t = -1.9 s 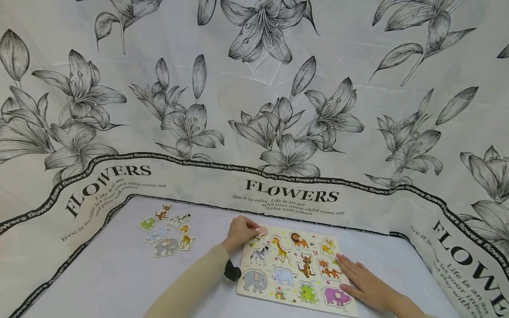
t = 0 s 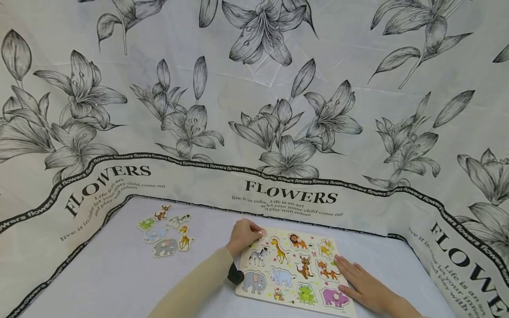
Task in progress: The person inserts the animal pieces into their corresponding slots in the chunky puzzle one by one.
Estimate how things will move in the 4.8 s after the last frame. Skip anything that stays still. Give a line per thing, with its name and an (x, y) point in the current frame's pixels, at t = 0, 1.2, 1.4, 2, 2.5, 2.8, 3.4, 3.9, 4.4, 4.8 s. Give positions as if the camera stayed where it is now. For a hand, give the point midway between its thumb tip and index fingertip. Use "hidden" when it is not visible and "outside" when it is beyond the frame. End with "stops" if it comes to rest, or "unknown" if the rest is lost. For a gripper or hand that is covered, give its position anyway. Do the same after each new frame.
left hand: (270, 232) (265, 235) (259, 236) (241, 236) (228, 236) (220, 235) (201, 229) (197, 231) stops

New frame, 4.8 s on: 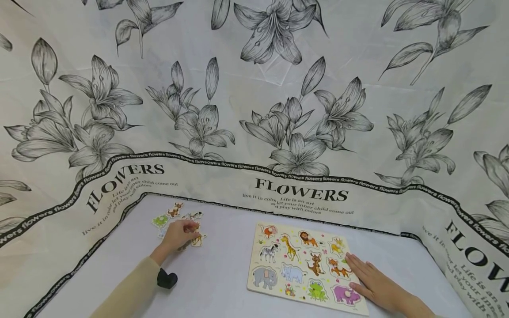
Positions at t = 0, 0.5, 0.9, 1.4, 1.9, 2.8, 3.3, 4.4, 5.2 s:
giraffe puzzle piece: (197, 236) (197, 236) (197, 236) (197, 236) (202, 234) (214, 237) (224, 239) (246, 241) (265, 245)
left hand: (207, 230) (207, 230) (207, 230) (207, 230) (212, 228) (222, 231) (231, 232) (253, 234) (271, 237)

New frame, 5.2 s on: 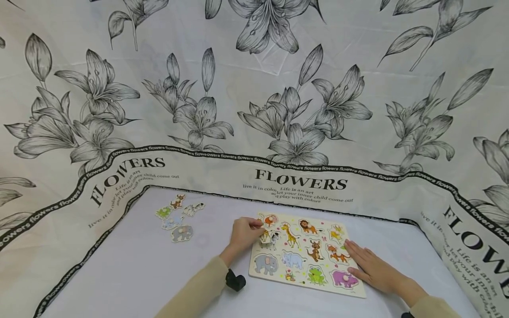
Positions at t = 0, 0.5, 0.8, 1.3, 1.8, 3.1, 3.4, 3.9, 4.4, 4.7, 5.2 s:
giraffe puzzle piece: (265, 235) (275, 237) (280, 237) (284, 236) (290, 239) (292, 240) (292, 239) (292, 238) stops
left hand: (272, 227) (283, 229) (287, 228) (291, 229) (298, 230) (299, 231) (299, 231) (298, 232) (294, 231) (286, 229) (267, 226)

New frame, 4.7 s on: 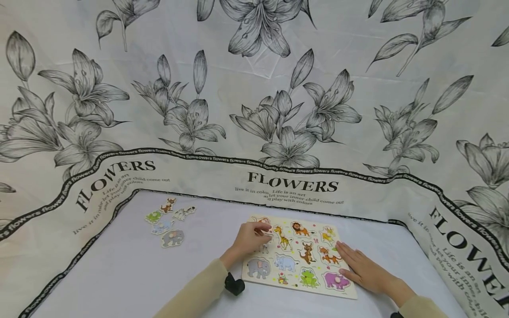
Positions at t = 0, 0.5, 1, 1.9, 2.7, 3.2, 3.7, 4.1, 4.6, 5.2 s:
left hand: (279, 231) (260, 228) (246, 229) (215, 226) (190, 226) (185, 231) (183, 232) stops

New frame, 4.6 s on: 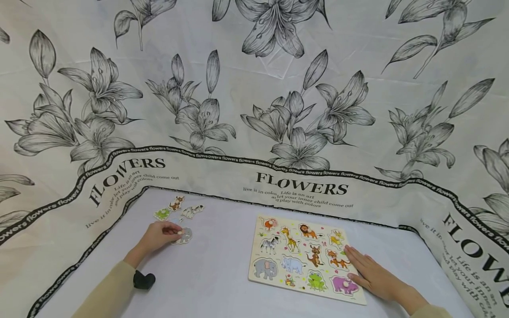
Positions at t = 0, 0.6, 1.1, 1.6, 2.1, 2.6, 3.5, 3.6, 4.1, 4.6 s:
gray elephant puzzle piece: (183, 236) (183, 236) (188, 236) (198, 237) (211, 242) (224, 247) (249, 256) (252, 258) (261, 264) (267, 268)
left hand: (190, 232) (190, 233) (195, 232) (206, 234) (218, 239) (232, 243) (257, 252) (259, 253) (268, 259) (273, 263)

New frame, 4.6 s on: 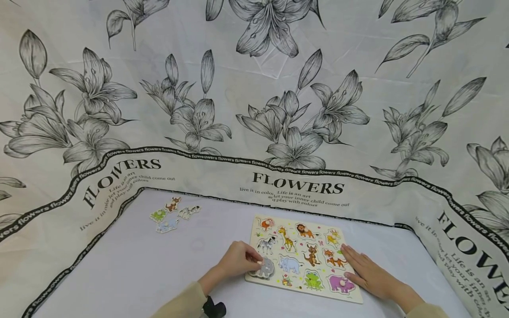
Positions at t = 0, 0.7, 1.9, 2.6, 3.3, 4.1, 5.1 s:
left hand: (270, 263) (272, 265) (269, 266) (255, 256) (221, 239) (196, 223) (174, 216)

